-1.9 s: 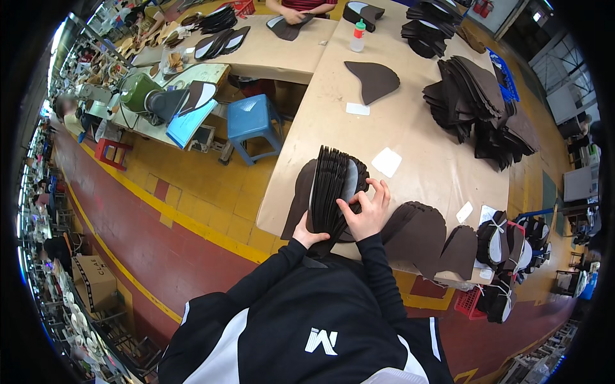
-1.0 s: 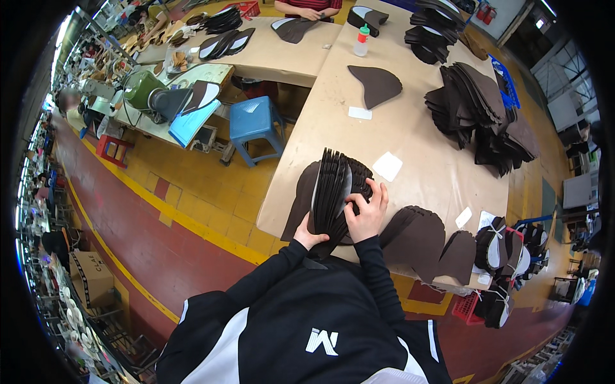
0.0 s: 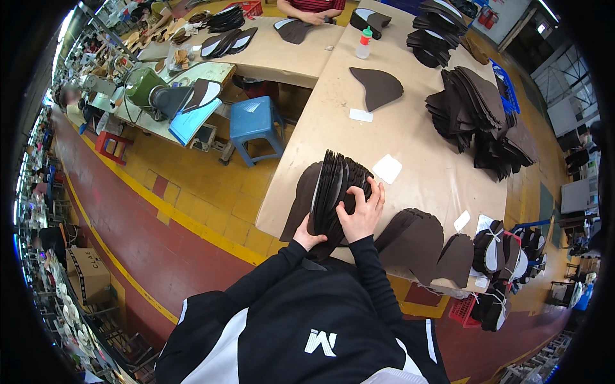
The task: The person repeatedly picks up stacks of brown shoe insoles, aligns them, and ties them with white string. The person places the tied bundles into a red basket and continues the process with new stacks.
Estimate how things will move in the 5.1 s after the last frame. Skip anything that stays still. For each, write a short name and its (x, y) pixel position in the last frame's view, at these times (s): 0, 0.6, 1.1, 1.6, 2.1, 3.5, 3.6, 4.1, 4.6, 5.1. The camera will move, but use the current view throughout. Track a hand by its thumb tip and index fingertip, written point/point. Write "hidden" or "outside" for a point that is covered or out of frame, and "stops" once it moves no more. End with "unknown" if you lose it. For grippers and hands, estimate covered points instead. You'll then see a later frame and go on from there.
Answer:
stack of brown insoles with grey patch: (339, 199) (340, 196) (340, 196) (339, 193) (343, 188) (416, 290) (432, 288) (461, 261) (456, 262) (465, 275)
right hand: (346, 203)/(349, 195) (339, 201)/(344, 204) (338, 200)/(343, 199) (340, 201)/(341, 195) (323, 213)/(342, 191) (410, 318)/(419, 293) (423, 307)/(431, 291) (463, 266)/(469, 260) (458, 272)/(453, 270) (454, 285)/(470, 266)

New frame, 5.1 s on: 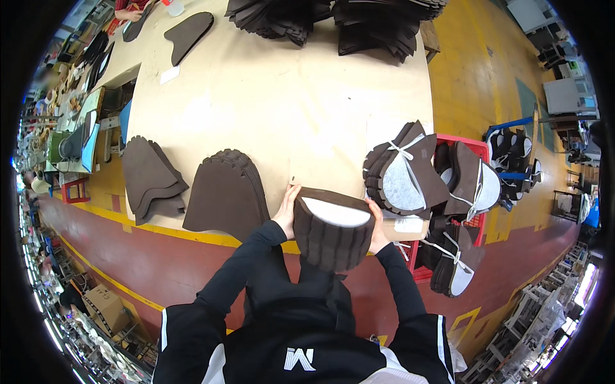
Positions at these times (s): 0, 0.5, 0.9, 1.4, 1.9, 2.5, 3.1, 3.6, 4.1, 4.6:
stack of brown insoles with grey patch: (332, 228) (332, 209) (329, 201) stops
white string: hidden hidden hidden hidden (383, 251) (318, 315) (306, 308) (327, 209) (326, 203) (324, 209)
left hand: (308, 230)/(300, 186) (303, 232)/(298, 210) (305, 213)/(290, 207) (262, 190)/(259, 192) (268, 217)/(268, 202) outside/(303, 377) outside (280, 206)/(283, 204) (278, 208)/(280, 205) (277, 201)/(281, 203)
right hand: (349, 236)/(369, 204) (359, 232)/(367, 207) (356, 215)/(363, 203) (377, 251)/(385, 247) (374, 261)/(372, 265) (366, 363)/(351, 363) (415, 357)/(407, 356) (380, 208)/(375, 208) (371, 203)/(367, 202) (369, 203)/(364, 204)

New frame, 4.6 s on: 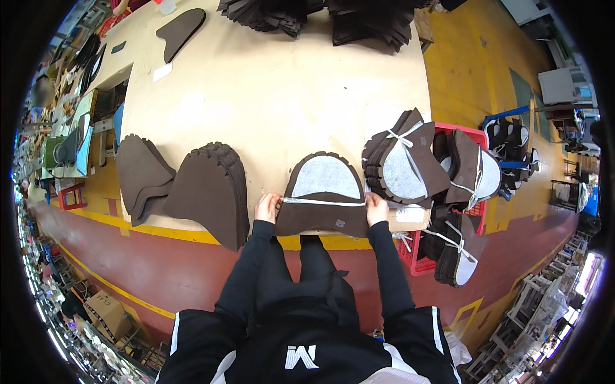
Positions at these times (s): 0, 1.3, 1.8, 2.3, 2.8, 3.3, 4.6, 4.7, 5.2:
stack of brown insoles with grey patch: (324, 196) (317, 225) (311, 212) (305, 187) (312, 179) stops
white string: (323, 203) (315, 226) (309, 216) (269, 243) (249, 196) (302, 185) (281, 177) (278, 176) (295, 178)
left hand: (275, 196)/(278, 198) (274, 225)/(274, 222) (271, 215)/(275, 205) (264, 195)/(272, 195) (246, 189)/(246, 186) (288, 186)/(292, 187) (266, 182)/(267, 184) (264, 179)/(267, 182) (259, 172)/(263, 170)
right hand: (369, 195)/(364, 196) (342, 228)/(336, 224) (341, 211)/(332, 206) (347, 204)/(333, 205) (377, 189)/(380, 200) (268, 219)/(270, 223) (281, 180)/(283, 173) (278, 182)/(279, 176) (269, 178)/(266, 181)

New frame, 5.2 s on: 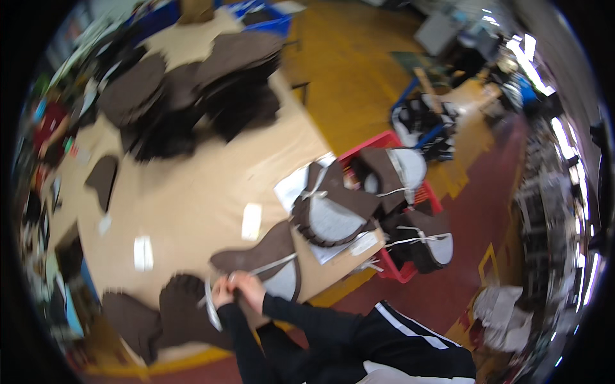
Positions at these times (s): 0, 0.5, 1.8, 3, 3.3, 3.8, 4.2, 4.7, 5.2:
white string: (252, 272) (241, 286) (249, 275) (245, 286) (250, 279) (239, 286) (242, 274) (240, 267) (243, 280)
left hand: (222, 281)/(224, 278) (226, 277)/(227, 276) (238, 265)/(241, 264) (236, 265)/(243, 264) (236, 278)/(241, 272) (225, 286)/(228, 287) (226, 285)/(230, 284) (236, 286)/(235, 283) (244, 288)/(243, 287)
right hand: (230, 284)/(229, 288) (249, 291)/(255, 299) (275, 276)/(269, 266) (251, 302)/(259, 304) (217, 295)/(222, 294) (229, 271)/(228, 271) (233, 285)/(234, 285) (241, 289)/(243, 287) (245, 285)/(242, 283)

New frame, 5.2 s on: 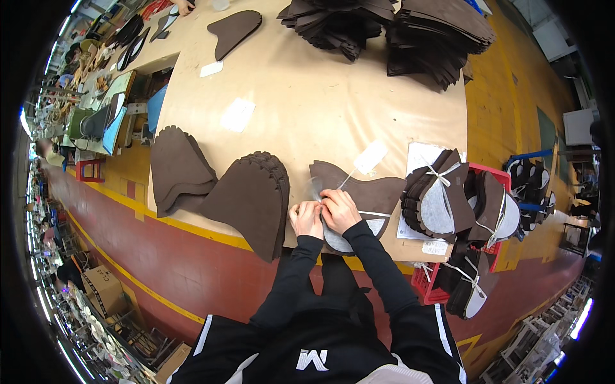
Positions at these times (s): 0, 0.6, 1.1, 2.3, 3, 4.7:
stack of brown insoles with grey patch: (357, 204) (357, 204) (357, 204) (449, 214) (452, 207) (452, 207)
white string: (332, 202) (319, 209) (322, 208) (435, 207) (448, 193) (448, 193)
stack of brown insoles with grey patch: (250, 200) (250, 200) (250, 200) (250, 200) (250, 200) (240, 223)
left hand: (318, 208)/(318, 206) (309, 205)/(313, 204) (309, 191)/(309, 195) (429, 193)/(409, 180) (282, 210)/(285, 204) (231, 219)/(216, 182)
right hand: (326, 207)/(325, 203) (327, 216)/(330, 215) (330, 225)/(333, 225) (474, 229)/(469, 222) (447, 230)/(458, 222) (257, 230)/(282, 195)

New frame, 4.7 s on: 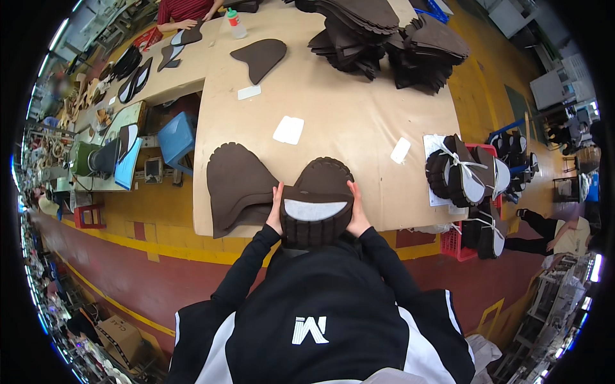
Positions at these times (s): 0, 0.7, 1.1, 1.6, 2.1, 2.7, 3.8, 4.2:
stack of brown insoles with grey patch: (315, 216) (313, 202) (309, 197) (316, 203) (336, 188) (329, 190) (328, 199) (329, 199)
left hand: (302, 217)/(285, 185) (299, 199)/(289, 172) (285, 187)/(289, 178) (297, 193)/(294, 186) (300, 226)/(319, 189) (327, 227)/(318, 196) (329, 235)/(310, 202) (328, 234)/(309, 203)
right hand: (333, 218)/(355, 182) (324, 217)/(352, 172) (330, 204)/(337, 186) (341, 200)/(344, 187) (357, 194)/(352, 166) (337, 183)/(343, 160) (347, 193)/(355, 176) (354, 193)/(345, 187)

